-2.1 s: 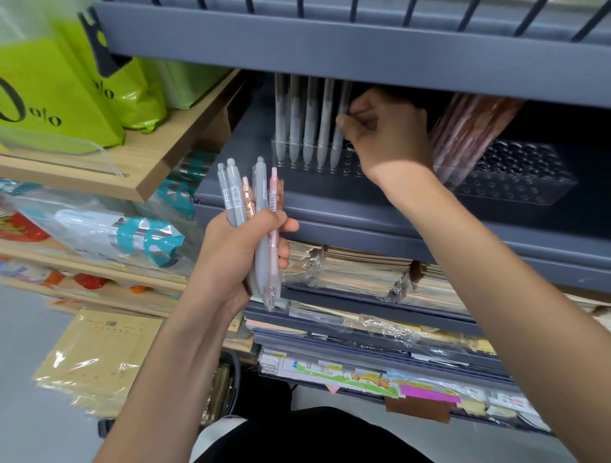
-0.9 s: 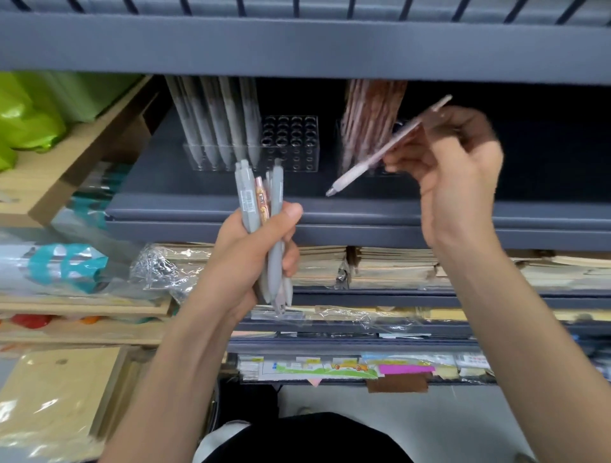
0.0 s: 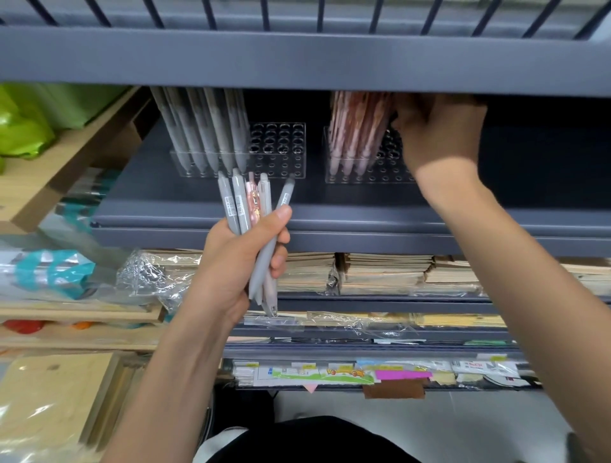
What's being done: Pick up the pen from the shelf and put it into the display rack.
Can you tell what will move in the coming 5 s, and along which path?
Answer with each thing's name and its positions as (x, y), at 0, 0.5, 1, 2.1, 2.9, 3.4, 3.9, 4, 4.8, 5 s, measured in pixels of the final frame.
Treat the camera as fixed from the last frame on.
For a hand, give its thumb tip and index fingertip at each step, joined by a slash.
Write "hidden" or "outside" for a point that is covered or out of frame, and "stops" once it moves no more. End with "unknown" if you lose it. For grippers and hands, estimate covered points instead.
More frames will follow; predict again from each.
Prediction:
bunch of gray and pink pens: (255, 237) (246, 239) (257, 239) (174, 235) (154, 248) (195, 252) (217, 258) (218, 259) (159, 261) (152, 262)
gray pen: (270, 239) (268, 240) (281, 240) (275, 100) (261, 113) (250, 110) (250, 110) (250, 110) (250, 110) hidden
light gray pen: (267, 229) (261, 230) (272, 236) (189, 219) (172, 237) (215, 242) (258, 211) (260, 204) (278, 109) (262, 112)
pink patterned pen: hidden hidden hidden (181, 246) (163, 264) (202, 270) (227, 274) (229, 274) (172, 275) (165, 277)
left hand: (289, 209)/(282, 218) (278, 208)/(279, 225) (293, 218)/(293, 222) (194, 192)/(193, 207) (167, 201)/(180, 223) (233, 229)/(226, 236) (243, 223)/(252, 229) (247, 226)/(254, 239) (181, 211)/(176, 239) (174, 210)/(171, 238)
right hand: (404, 92)/(402, 94) (416, 101)/(411, 105) (297, 185)/(296, 203) (285, 102)/(266, 114) (272, 105)/(276, 90) (222, 188)/(218, 189) (280, 158)/(273, 151) (286, 147)/(278, 137) (280, 106)/(287, 110) (274, 99)/(275, 101)

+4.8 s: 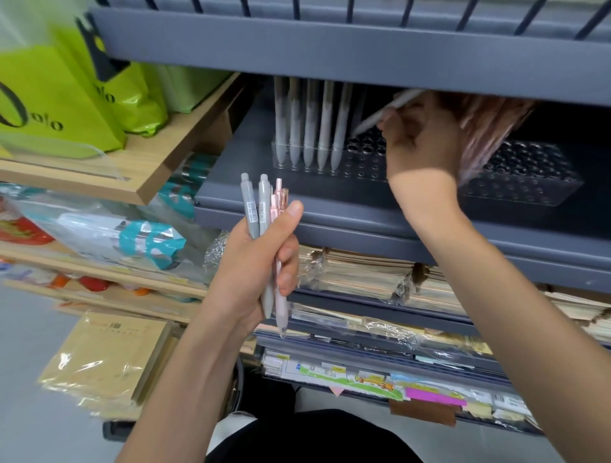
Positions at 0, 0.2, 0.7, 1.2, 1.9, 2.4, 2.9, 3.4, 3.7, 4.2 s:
bunch of gray and pink pens: (268, 248) (261, 248) (262, 249) (282, 251) (345, 251) (379, 247) (367, 240) (366, 244) (359, 245) (348, 245)
light gray pen: (390, 111) (368, 112) (359, 117) stops
pink patterned pen: (281, 224) (274, 225) (275, 237) (295, 241) (389, 232) (458, 206) (572, 141) (501, 146) (498, 144) (496, 144)
pink patterned pen: (279, 264) (270, 264) (266, 267) (285, 266) (358, 269) (390, 269) (379, 254) (379, 257) (372, 258) (363, 255)
gray pen: (265, 243) (258, 244) (254, 246) (276, 249) (343, 248) (381, 248) (369, 239) (368, 245) (362, 245) (349, 248)
gray pen: (255, 234) (247, 234) (245, 232) (263, 235) (329, 232) (368, 232) (354, 228) (353, 232) (344, 234) (330, 232)
gray pen: hidden hidden hidden hidden hidden hidden hidden (360, 250) (353, 251) (342, 251)
left hand: (298, 203)/(283, 230) (289, 202)/(277, 227) (275, 219)/(281, 223) (299, 221)/(303, 220) (358, 212)/(367, 226) (397, 227)/(399, 226) (392, 202)/(387, 210) (393, 209)/(393, 227) (386, 212)/(385, 229) (376, 214)/(384, 228)
right hand: (393, 108)/(394, 113) (386, 101)/(381, 103) (365, 108)/(368, 109) (356, 125)/(352, 134) (413, 176)/(412, 184) (478, 204)/(480, 186) (593, 134)/outside (516, 131)/(522, 133) (510, 129)/(520, 127) (507, 128)/(519, 118)

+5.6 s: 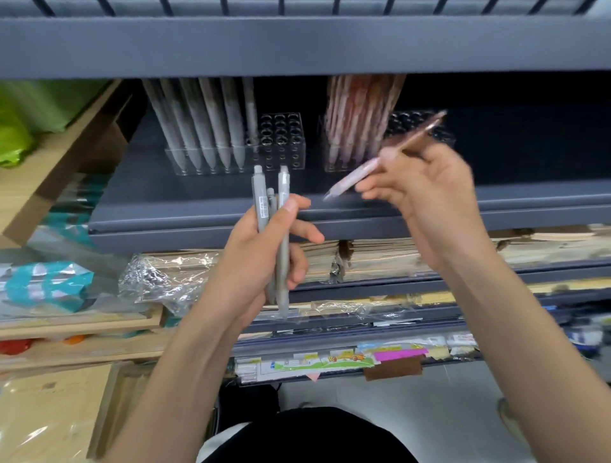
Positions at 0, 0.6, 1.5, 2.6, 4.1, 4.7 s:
bunch of gray and pink pens: (273, 237) (290, 232) (296, 256) (204, 279) (210, 244) hidden
pink patterned pen: (385, 156) (401, 96) (394, 106) hidden hidden hidden
gray pen: (284, 241) (304, 234) (311, 245) (289, 107) (240, 109) (240, 109)
gray pen: (264, 231) (278, 230) (282, 254) (195, 273) (231, 216) (269, 110)
gray pen: (272, 248) (290, 246) (295, 269) (214, 288) (208, 246) (216, 230)
left hand: (292, 198)/(309, 203) (302, 197)/(313, 203) (307, 221)/(310, 233) (202, 229)/(232, 227) (218, 235)/(234, 228) (218, 216)/(238, 221)
right hand: (381, 154)/(381, 151) (426, 102)/(404, 99) (411, 125)/(401, 132) (286, 106)/(289, 105) (232, 171)/(234, 164) (278, 94)/(281, 94)

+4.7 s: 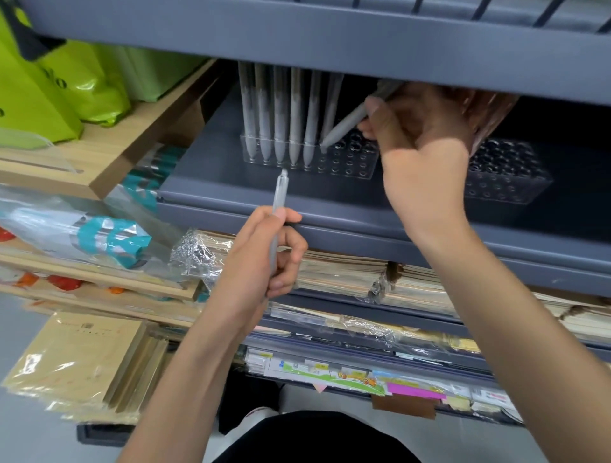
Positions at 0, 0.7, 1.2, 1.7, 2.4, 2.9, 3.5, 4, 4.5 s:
gray pen: (360, 114) (329, 118) (329, 118) (329, 118) (329, 118) (329, 118) (329, 118) (329, 118) hidden
gray pen: (276, 224) (269, 223) (254, 214) (304, 193) (374, 94) (353, 96) (348, 100) (316, 123) hidden
left hand: (281, 210)/(298, 220) (272, 210)/(287, 218) (245, 221)/(257, 220) (276, 219)/(281, 206) (277, 215)/(271, 190) (272, 215)/(267, 190) (271, 217)/(268, 191) (227, 254)/(248, 244) outside
right hand: (373, 99)/(378, 100) (328, 103)/(338, 105) (341, 113)/(345, 107) (317, 173)/(311, 177) (383, 113)/(376, 138) (375, 83)/(370, 83) (361, 88)/(366, 77) (397, 198)/(383, 199) outside

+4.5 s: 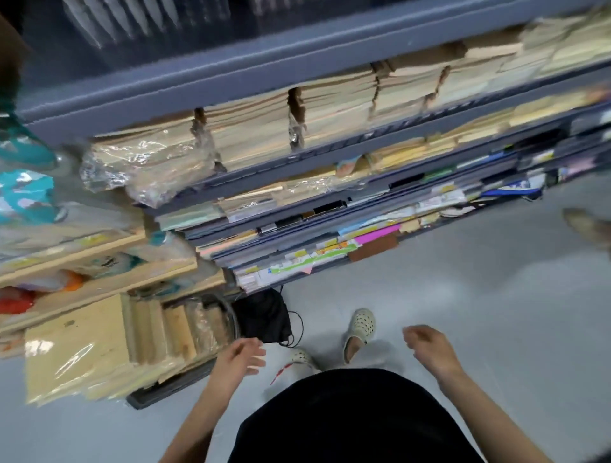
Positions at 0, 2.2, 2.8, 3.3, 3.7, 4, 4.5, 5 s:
right hand: (403, 332)/(400, 336) outside outside outside outside outside outside outside

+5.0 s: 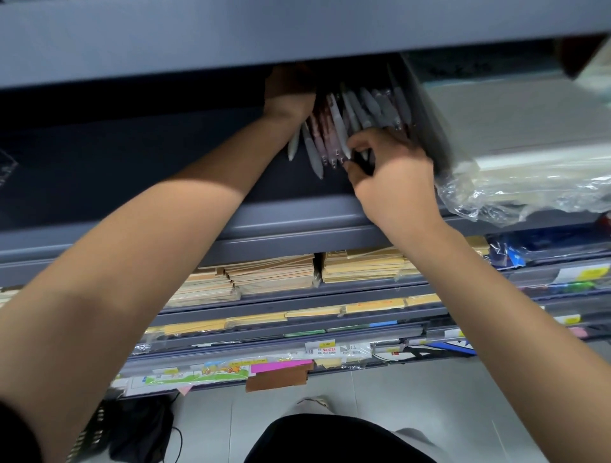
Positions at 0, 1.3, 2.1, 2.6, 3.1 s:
left hand: (307, 74)/(313, 86) (335, 74)/(337, 91) (338, 82)/(340, 80) (340, 82)/(341, 89) (333, 66)/(327, 61)
right hand: (355, 157)/(352, 143) (360, 162)/(363, 156) (345, 172)/(357, 163) (329, 177)/(347, 162) (344, 175)/(357, 164)

